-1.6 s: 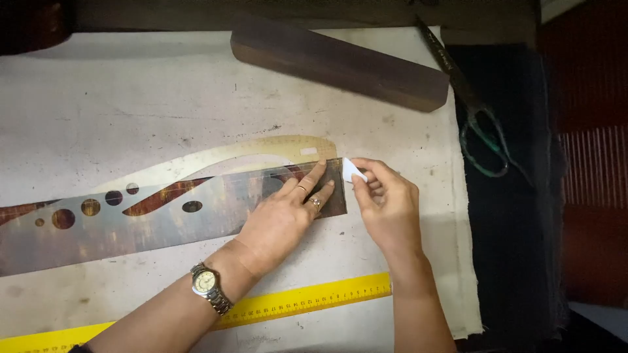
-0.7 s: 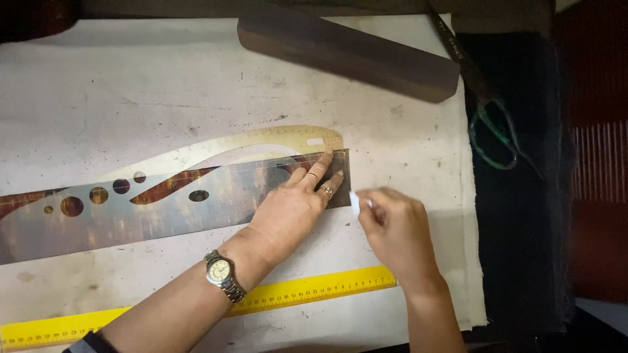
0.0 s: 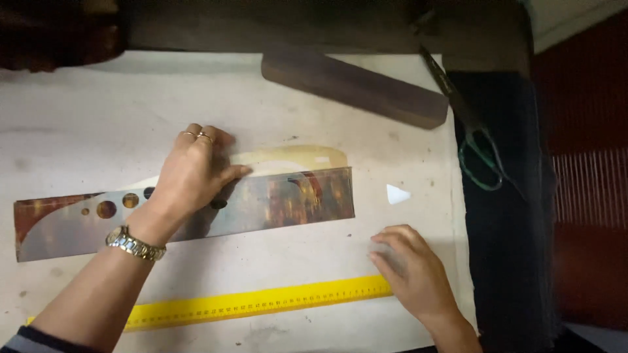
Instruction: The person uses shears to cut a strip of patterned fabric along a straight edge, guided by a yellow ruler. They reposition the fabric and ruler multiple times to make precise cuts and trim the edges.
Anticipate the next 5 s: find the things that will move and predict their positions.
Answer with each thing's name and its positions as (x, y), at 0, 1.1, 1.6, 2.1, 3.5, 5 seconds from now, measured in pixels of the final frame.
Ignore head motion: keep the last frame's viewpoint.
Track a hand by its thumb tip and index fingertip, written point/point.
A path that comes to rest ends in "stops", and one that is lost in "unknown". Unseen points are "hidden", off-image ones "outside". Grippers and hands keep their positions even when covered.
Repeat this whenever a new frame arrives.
green-handled tailor's shears: (463, 116) (477, 127) (482, 241) (401, 319) (365, 311) (364, 295)
translucent curved pattern ruler: (201, 196) (189, 187) (74, 124) (72, 121) (126, 110) (126, 110)
left hand: (248, 173)/(226, 144) (239, 169)/(238, 160) (89, 79)/(89, 88) (176, 99)/(174, 91) (327, 209)/(336, 168) (328, 207)/(339, 166)
right hand: (373, 256)/(373, 243) (492, 173)/(507, 133) (455, 253)/(461, 246) (408, 322)/(384, 342) (369, 335)/(350, 343) (357, 304)/(348, 295)

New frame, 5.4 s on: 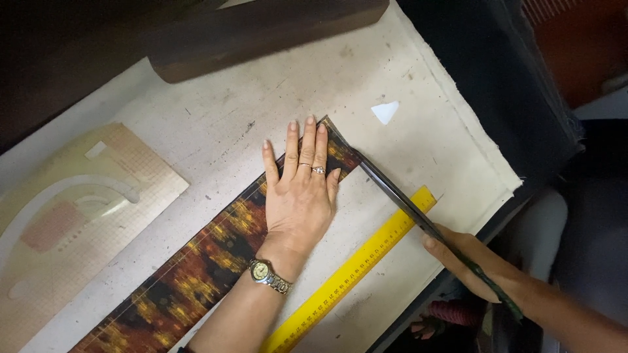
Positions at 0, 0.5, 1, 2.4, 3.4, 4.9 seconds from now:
green-handled tailor's shears: (430, 229) (431, 229) (419, 222) (408, 214) (404, 207) (501, 90)
left hand: (339, 171)/(323, 126) (340, 171)/(323, 126) (339, 172)/(324, 127) (339, 170)/(323, 124) (341, 170)/(323, 124) outside
right hand: (425, 238)/(410, 233) (425, 241)/(413, 244) (410, 230)/(396, 223) (398, 220)/(393, 226) (391, 209)/(390, 209) (501, 101)/(491, 118)

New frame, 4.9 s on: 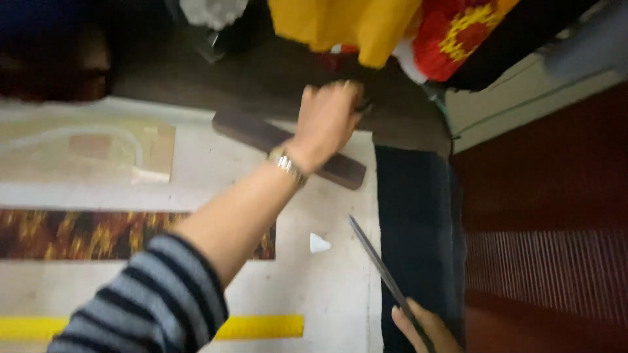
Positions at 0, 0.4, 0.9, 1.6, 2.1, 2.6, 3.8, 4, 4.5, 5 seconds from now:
green-handled tailor's shears: (400, 299) (385, 258) (369, 232) (355, 225) (356, 225) (360, 224) (358, 224) (358, 224) (362, 224) (351, 226)
left hand: (359, 116)/(358, 103) (242, 259)/(250, 237) (246, 260)/(220, 226) (255, 254)/(206, 230) stops
right hand: (392, 305)/(385, 316) (386, 271)/(401, 272) (394, 232)/(373, 228) (352, 231)/(347, 244) (353, 233)/(341, 240) (354, 233)/(341, 233) (356, 234)/(356, 244) (355, 233)/(364, 246) (360, 235)/(378, 234) (349, 235)/(361, 242)

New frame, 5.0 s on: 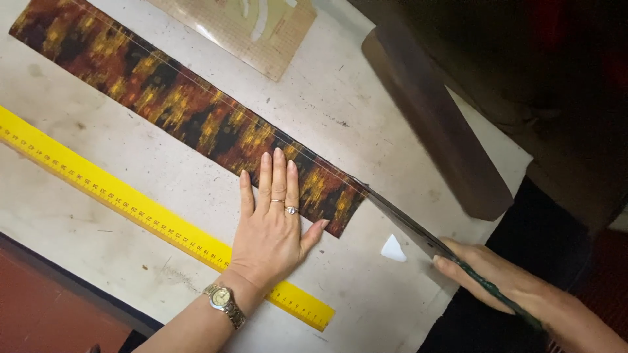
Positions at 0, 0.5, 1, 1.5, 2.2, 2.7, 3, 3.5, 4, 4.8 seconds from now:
green-handled tailor's shears: (442, 251) (440, 253) (446, 255) (435, 247) (433, 246) (435, 250) (421, 239) (421, 237) (420, 236) (409, 225)
right hand: (434, 261)/(441, 274) (433, 262)/(444, 278) (436, 262)/(420, 268) (426, 255)/(411, 262) (421, 253)/(430, 270) (423, 258)/(410, 269) (407, 247)/(428, 262) (408, 246)/(424, 263) (408, 243)/(424, 260) (397, 238)/(419, 250)

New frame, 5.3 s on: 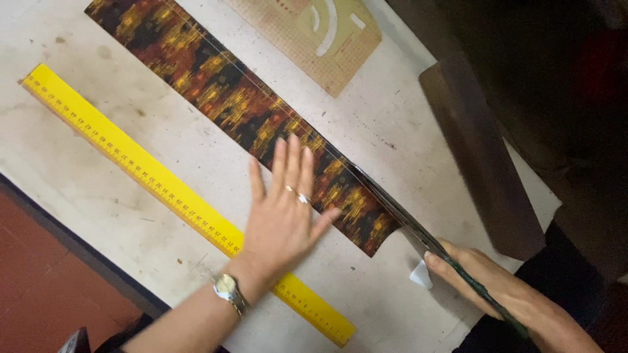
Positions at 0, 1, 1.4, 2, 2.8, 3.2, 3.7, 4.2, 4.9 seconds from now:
green-handled tailor's shears: (438, 250) (430, 245) (425, 240) (421, 234) (418, 229) (417, 225) (410, 216) (410, 219) (397, 208)
left hand: (345, 209)/(309, 147) (337, 202)/(302, 138) (335, 202)/(299, 139) (334, 200)/(300, 139) (334, 201)/(299, 138) (333, 200)/(298, 139) (301, 170)/(272, 108) stops
right hand: (426, 259)/(446, 272) (416, 252)/(439, 267) (414, 251)/(433, 275) (407, 242)/(428, 258) (401, 232)/(421, 249) (406, 237)/(419, 256) (392, 224)/(402, 240) (392, 222)/(379, 218) (380, 214)/(391, 234)

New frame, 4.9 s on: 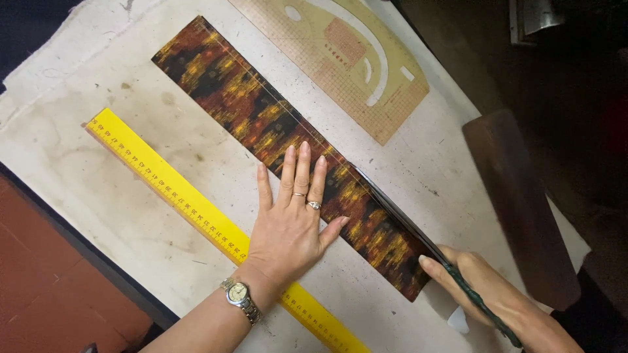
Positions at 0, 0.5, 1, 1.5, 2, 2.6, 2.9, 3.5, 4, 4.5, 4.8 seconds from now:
green-handled tailor's shears: (438, 255) (437, 256) (429, 247) (439, 253) (450, 255) (468, 236) (474, 262) (507, 271) (479, 336) (486, 336) (482, 309)
thin dark fabric trimming: hidden hidden hidden hidden hidden (374, 183) (374, 183) (374, 183) (389, 194) (408, 156) (396, 141)
left hand: (349, 217)/(323, 157) (348, 217)/(322, 158) (348, 216)/(323, 157) (350, 218)/(323, 159) (349, 218)/(323, 158) (348, 218)/(322, 158) (351, 218)/(325, 158) (351, 221)/(326, 161) (405, 194)/(396, 193) (393, 143)/(392, 137) (352, 135)/(342, 90)
right hand: (420, 260)/(431, 281) (417, 257)/(435, 279) (412, 252)/(416, 273) (422, 256)/(412, 269) (446, 271)/(439, 281) (460, 249)/(454, 259) (471, 279)/(471, 280) (504, 287)/(499, 275) outside outside (477, 334)/(496, 345)

